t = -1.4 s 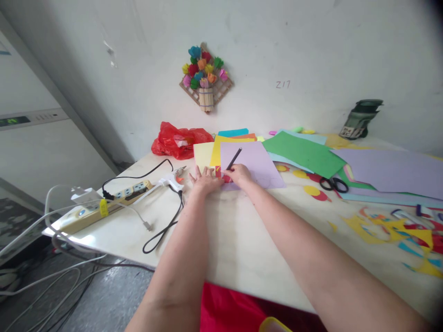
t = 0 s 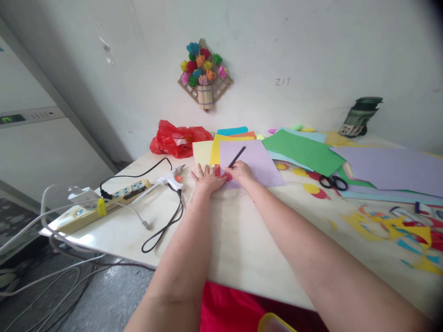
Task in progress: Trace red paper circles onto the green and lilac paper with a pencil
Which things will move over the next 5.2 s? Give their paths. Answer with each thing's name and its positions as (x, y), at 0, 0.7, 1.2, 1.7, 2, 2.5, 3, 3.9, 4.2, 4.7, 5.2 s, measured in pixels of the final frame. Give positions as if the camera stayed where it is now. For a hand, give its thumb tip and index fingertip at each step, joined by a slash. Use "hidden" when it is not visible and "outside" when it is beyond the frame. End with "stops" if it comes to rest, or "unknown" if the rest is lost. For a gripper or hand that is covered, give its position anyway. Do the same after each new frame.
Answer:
black pencil: (237, 158) (238, 157) (239, 157) (237, 157) (236, 158) (238, 157) (235, 158) (231, 159) (231, 158) (232, 160) (247, 155)
right hand: (224, 167)/(228, 170) (227, 168)/(230, 169) (228, 167)/(230, 168) (225, 167)/(228, 168) (224, 168)/(227, 169) (227, 167)/(230, 168) (222, 168)/(224, 170) (218, 172)/(223, 175) (218, 172)/(224, 175) (220, 171)/(223, 172) (232, 159)/(231, 161)

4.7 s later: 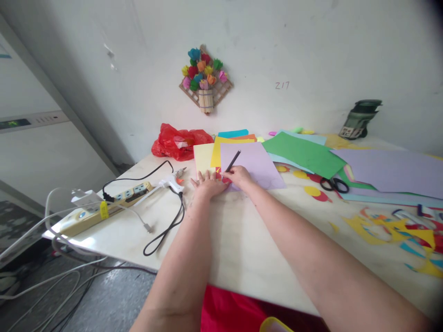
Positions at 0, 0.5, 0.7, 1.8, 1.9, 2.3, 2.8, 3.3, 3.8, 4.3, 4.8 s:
black pencil: (233, 162) (248, 157) (249, 157) (262, 161) (262, 162) (259, 166) (256, 167) (252, 169) stops
red paper circle: (226, 182) (228, 180) (228, 179) (240, 173) (241, 171) (239, 174) stops
left hand: (230, 181)/(216, 173) (231, 180)/(220, 178) (230, 180)/(221, 180) (236, 169)/(234, 173) (237, 170)/(234, 174) (237, 171)/(232, 176) (237, 174)/(232, 177) (237, 176)/(233, 177) (229, 176)/(230, 168) (239, 182)/(236, 174) (238, 184)/(235, 175)
right hand: (221, 173)/(224, 175) (233, 162)/(232, 163) (234, 162)/(233, 163) (254, 159)/(251, 158) (253, 160)/(250, 159) (250, 165)/(247, 162) (248, 169)/(245, 164) (246, 171)/(243, 167) (243, 175)/(240, 169) (243, 175)/(240, 169) (247, 176)/(240, 168)

